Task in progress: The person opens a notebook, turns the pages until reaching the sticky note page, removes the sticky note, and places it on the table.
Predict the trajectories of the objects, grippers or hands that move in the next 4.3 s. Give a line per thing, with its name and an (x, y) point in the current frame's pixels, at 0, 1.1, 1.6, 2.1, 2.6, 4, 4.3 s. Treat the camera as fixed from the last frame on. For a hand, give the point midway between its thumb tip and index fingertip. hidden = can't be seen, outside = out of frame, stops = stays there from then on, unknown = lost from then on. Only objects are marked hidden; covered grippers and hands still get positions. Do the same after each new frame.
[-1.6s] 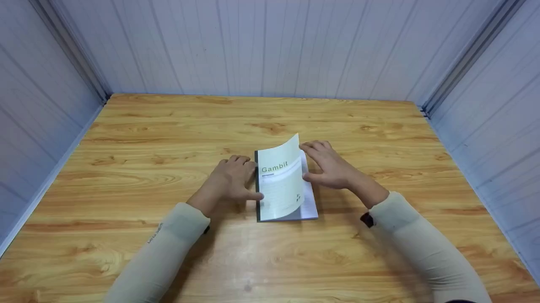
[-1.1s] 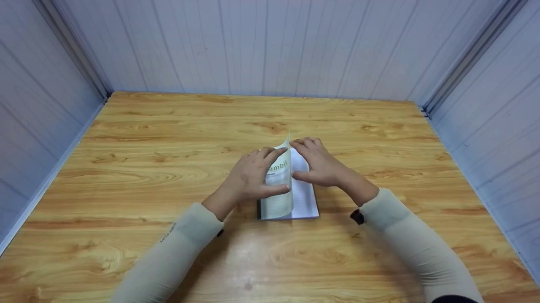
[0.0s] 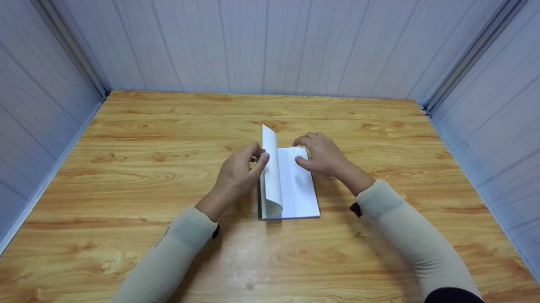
white lined notebook: (285, 181) (278, 179) stops
left hand: (264, 155) (243, 146) (239, 145) stops

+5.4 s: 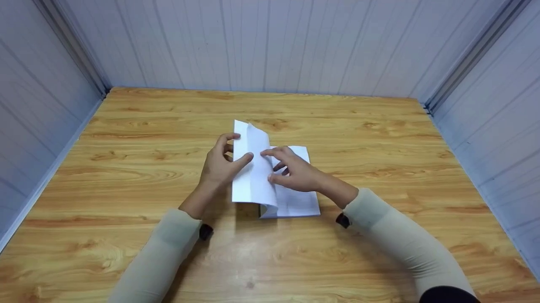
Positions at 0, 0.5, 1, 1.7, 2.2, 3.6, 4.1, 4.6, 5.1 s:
right hand: (261, 163) (267, 161) (287, 159) (297, 158) (299, 156) (298, 152) (299, 147) (286, 146) (275, 152)

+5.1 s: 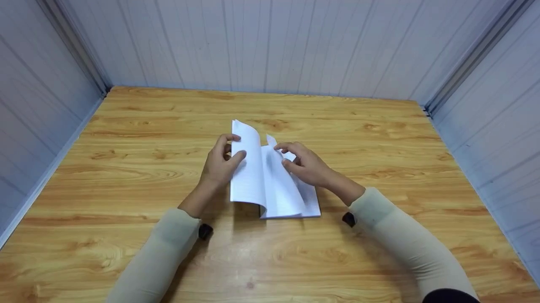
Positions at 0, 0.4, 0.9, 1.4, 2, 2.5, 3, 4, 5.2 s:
right hand: (276, 153) (268, 159) (262, 166) (260, 170) (275, 161) (285, 161) (293, 160) (298, 158) (297, 157)

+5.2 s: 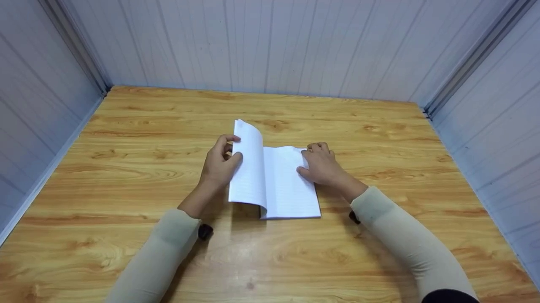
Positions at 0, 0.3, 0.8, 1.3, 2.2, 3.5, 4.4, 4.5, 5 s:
right hand: (297, 158) (297, 158) (298, 153) (301, 152) (278, 151) (270, 168) (295, 155) stops

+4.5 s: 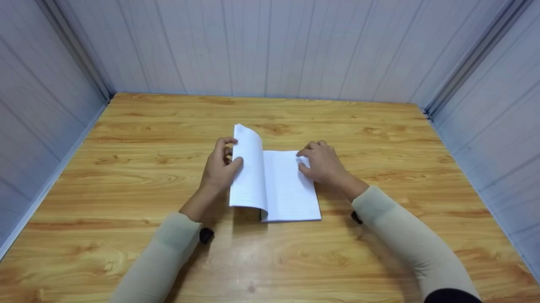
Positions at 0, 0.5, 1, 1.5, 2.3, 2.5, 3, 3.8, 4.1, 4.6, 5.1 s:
right hand: (295, 159) (297, 161) (297, 161) (296, 162) (295, 161) (296, 160) (302, 151) (291, 153) (285, 157) (271, 164) (264, 168)

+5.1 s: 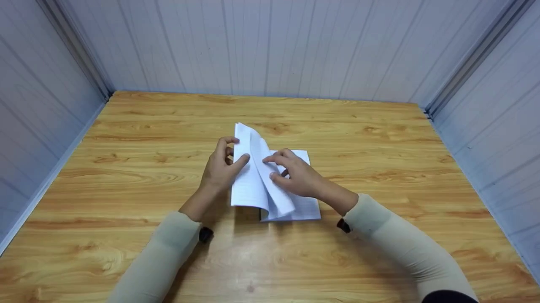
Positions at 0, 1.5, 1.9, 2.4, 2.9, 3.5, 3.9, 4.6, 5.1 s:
right hand: (263, 167) (254, 167) (278, 161) (295, 163) stops

